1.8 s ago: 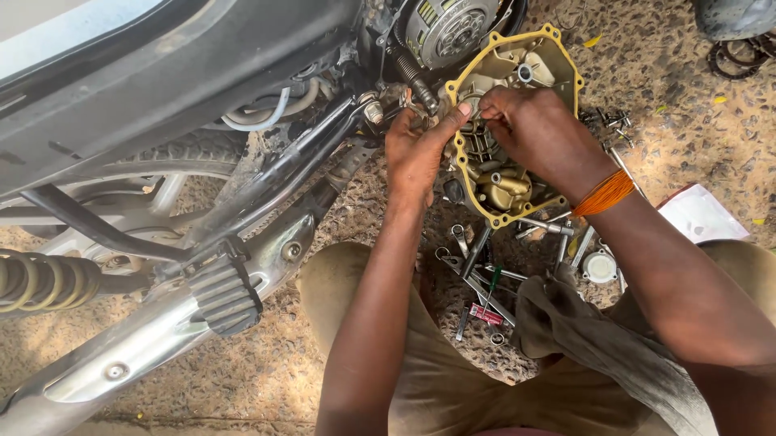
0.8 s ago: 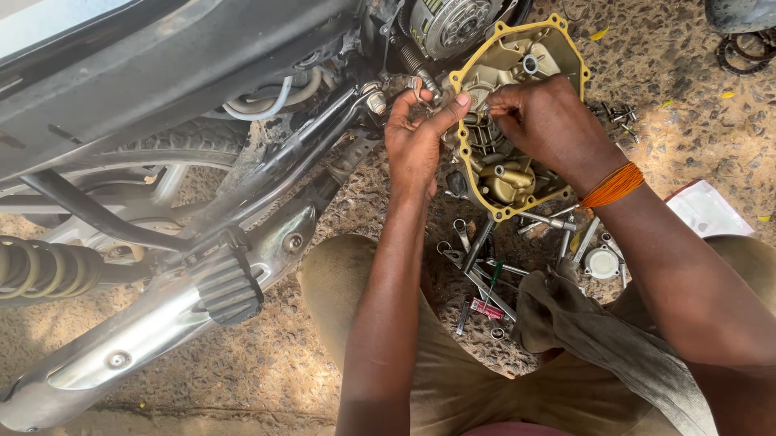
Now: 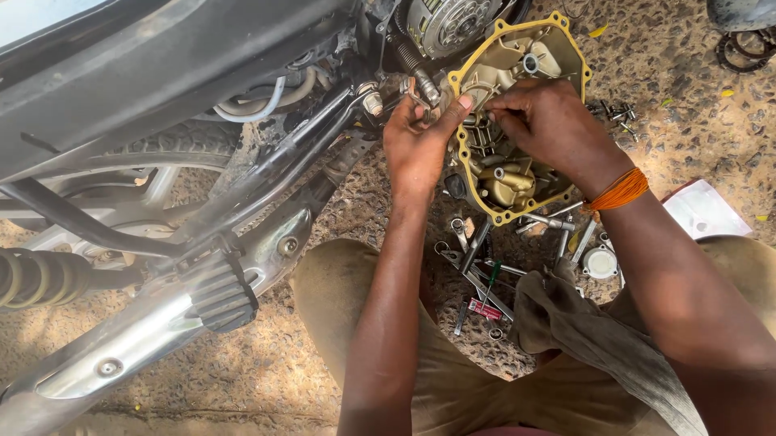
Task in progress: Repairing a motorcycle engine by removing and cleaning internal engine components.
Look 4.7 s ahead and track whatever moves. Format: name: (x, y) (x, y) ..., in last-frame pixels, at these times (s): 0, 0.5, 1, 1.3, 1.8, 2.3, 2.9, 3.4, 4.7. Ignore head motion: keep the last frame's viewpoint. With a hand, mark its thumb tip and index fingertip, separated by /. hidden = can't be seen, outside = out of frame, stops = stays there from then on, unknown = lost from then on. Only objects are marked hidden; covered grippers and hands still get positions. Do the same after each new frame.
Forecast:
engine clutch cover with yellow gasket: (520, 117) (513, 109) (513, 105) (513, 104) (515, 104) (510, 105) (514, 107) (512, 105) (521, 108)
left hand: (466, 100)/(433, 91) (453, 89)/(430, 86) (430, 84)/(432, 89) (463, 94)/(409, 90) (446, 91)/(421, 84) (430, 110)/(422, 85) (428, 113)/(419, 83) (433, 106)/(421, 96) (434, 94)/(435, 113)
right hand: (498, 120)/(490, 108) (490, 110)/(488, 104) (492, 106)/(488, 100) (493, 107)/(488, 98) (494, 107)/(489, 97) (492, 108)/(488, 100) (492, 107)/(491, 101) (492, 111)/(489, 107) (690, 137)/(672, 144)

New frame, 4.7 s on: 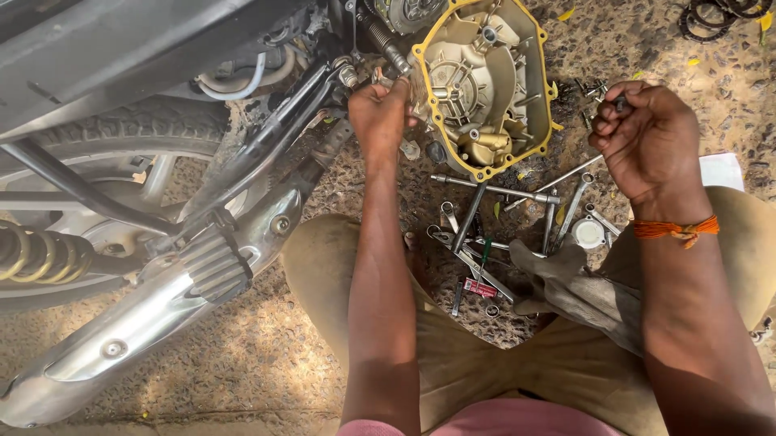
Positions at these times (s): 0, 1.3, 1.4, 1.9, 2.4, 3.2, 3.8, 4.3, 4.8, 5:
engine clutch cover with yellow gasket: (484, 87) (488, 85) (491, 84) (498, 77) (497, 73) (496, 73) (492, 75) (485, 77) stops
metal clutch release lever and shaft: (388, 82) (391, 95) (394, 92) (401, 94) (399, 93) (403, 89) (406, 85) (400, 99) (390, 103) (387, 105)
small dark clutch lifter pin: (622, 107) (600, 124) (591, 137) (583, 137) (580, 137) hidden hidden hidden hidden hidden
left hand: (401, 81)/(404, 99) (390, 98)/(399, 101) (398, 105)/(401, 98) (415, 105)/(410, 97) (415, 116)/(406, 100) (395, 94)/(416, 77) (383, 102)/(395, 103) (397, 99)/(384, 119) (382, 105)/(373, 124) (378, 107)/(375, 123)
right hand: (637, 95)/(621, 103) (609, 108)/(591, 124) (605, 112)/(586, 124) (596, 115)/(581, 127) (585, 101)/(568, 118) (510, 163)/(501, 143) (506, 167)/(503, 148) stops

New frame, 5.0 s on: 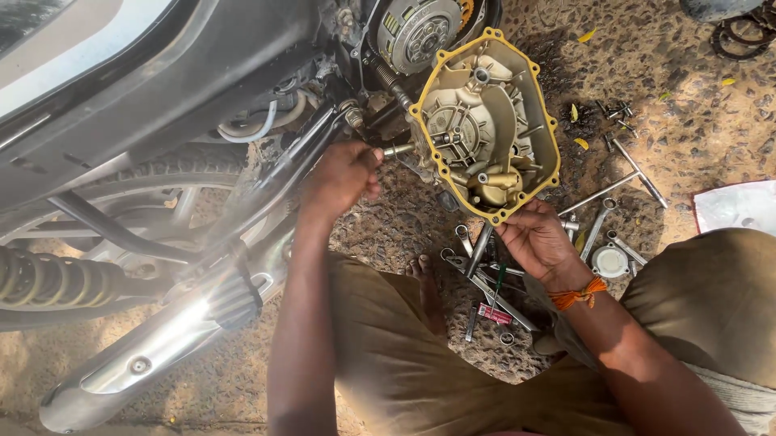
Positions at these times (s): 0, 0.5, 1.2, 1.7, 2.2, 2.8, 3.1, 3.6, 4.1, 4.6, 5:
engine clutch cover with yellow gasket: (484, 126) (484, 130) (494, 129) (488, 124) (467, 137) (459, 143) (462, 139) (465, 138) stops
metal clutch release lever and shaft: (390, 151) (392, 157) (405, 153) (402, 151) (372, 169) (361, 166) (367, 157) (375, 155) stops
left hand: (381, 154)/(379, 167) (380, 156)/(379, 173) (406, 163)/(400, 154) (397, 156)/(395, 153) (353, 173)/(357, 183) (352, 146)/(354, 161) (354, 165)/(359, 156) (365, 147)/(374, 163) (367, 143)/(375, 148) (370, 141)/(380, 156) (371, 142)/(378, 159)
right hand: (509, 211)/(503, 193) (512, 211)/(506, 194) (530, 204)/(519, 206) (536, 199)/(510, 183) (496, 226)/(484, 205) (475, 241)/(476, 207) (480, 235)/(474, 205) (478, 231)/(472, 220) (474, 228)/(474, 209) (487, 242)/(492, 223) (443, 157)/(438, 148)

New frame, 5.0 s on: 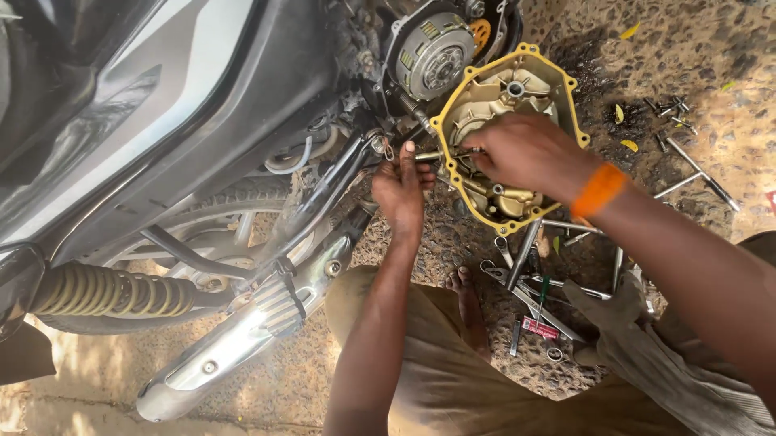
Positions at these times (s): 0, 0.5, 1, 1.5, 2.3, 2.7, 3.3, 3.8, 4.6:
right hand: (480, 159)/(475, 150) (469, 160)/(472, 154) (594, 129)/(605, 145) (504, 155)/(485, 145) (468, 161)/(471, 154) (468, 162)/(465, 153) (470, 166)/(474, 159) (743, 124)/(765, 87) (498, 141)/(490, 133)

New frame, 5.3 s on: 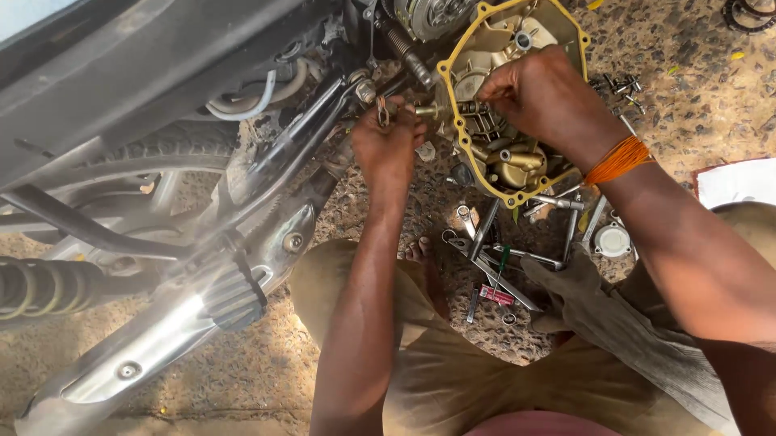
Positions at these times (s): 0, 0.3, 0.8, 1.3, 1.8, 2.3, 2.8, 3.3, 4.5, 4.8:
engine clutch cover with yellow gasket: (515, 101) (521, 98) (517, 105) (520, 104) (523, 101) (532, 87) (540, 77) (547, 81) (575, 73) (571, 75)
metal clutch release lever and shaft: (413, 110) (416, 110) (415, 111) (416, 109) (419, 108) (425, 102) (438, 95) (446, 103) (467, 97) (468, 98)
left hand: (408, 109)/(408, 102) (408, 110)/(407, 102) (410, 109)/(407, 99) (409, 111)/(409, 99) (412, 108)/(406, 97) (385, 84)/(407, 92) (408, 105)/(417, 89) (432, 101)/(443, 92) (465, 117)/(464, 91) (475, 108)/(468, 95)
right hand: (494, 100)/(484, 91) (520, 76)/(503, 62) (490, 97)/(508, 97) (499, 111)/(502, 92) (561, 42)/(548, 48) (639, 47)/(634, 63) (627, 17)/(589, 35) (621, 21)/(580, 42) (647, 14)/(598, 30) (634, 25)/(591, 36)

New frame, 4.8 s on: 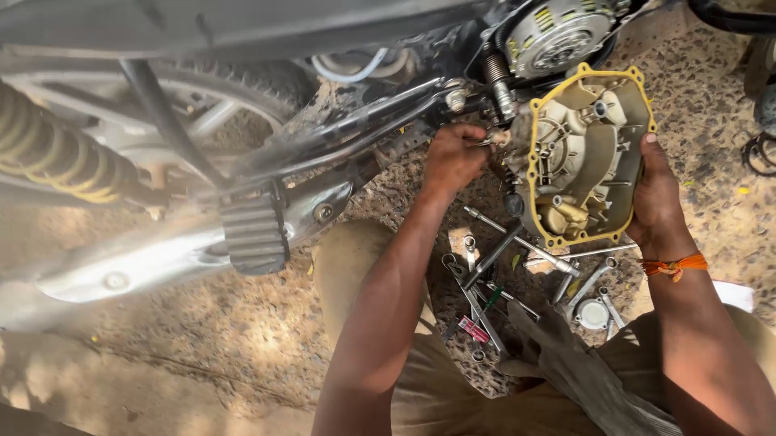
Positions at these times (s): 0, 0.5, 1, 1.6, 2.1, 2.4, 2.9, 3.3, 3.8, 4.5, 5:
engine clutch cover with yellow gasket: (584, 155) (613, 146) (618, 141) (606, 144) (603, 141) (599, 140) (592, 146) (593, 144) (592, 152) (586, 147) (590, 153)
metal clutch release lever and shaft: (491, 139) (519, 132) (518, 128) (501, 116) (492, 109) (490, 101) (487, 101) (487, 96) (492, 102) (497, 117) (485, 127)
left hand: (494, 150)/(491, 137) (502, 146)/(498, 132) (487, 141)/(489, 133) (514, 117)/(500, 108) (505, 115)/(480, 108) (498, 115)/(489, 114) (509, 126)/(511, 116) (509, 125)/(511, 114) (510, 120)/(507, 119) (505, 111)/(505, 109) (496, 136)/(492, 114)
right hand: (651, 135)/(611, 130) (669, 129)/(636, 122) (673, 128)/(642, 122) (667, 125)/(634, 117) (665, 123)/(634, 118) (662, 123)/(631, 117) (656, 127)/(624, 121) (658, 124)/(625, 120) (648, 131)/(633, 130) (647, 127)/(635, 124) (643, 135)/(632, 130)

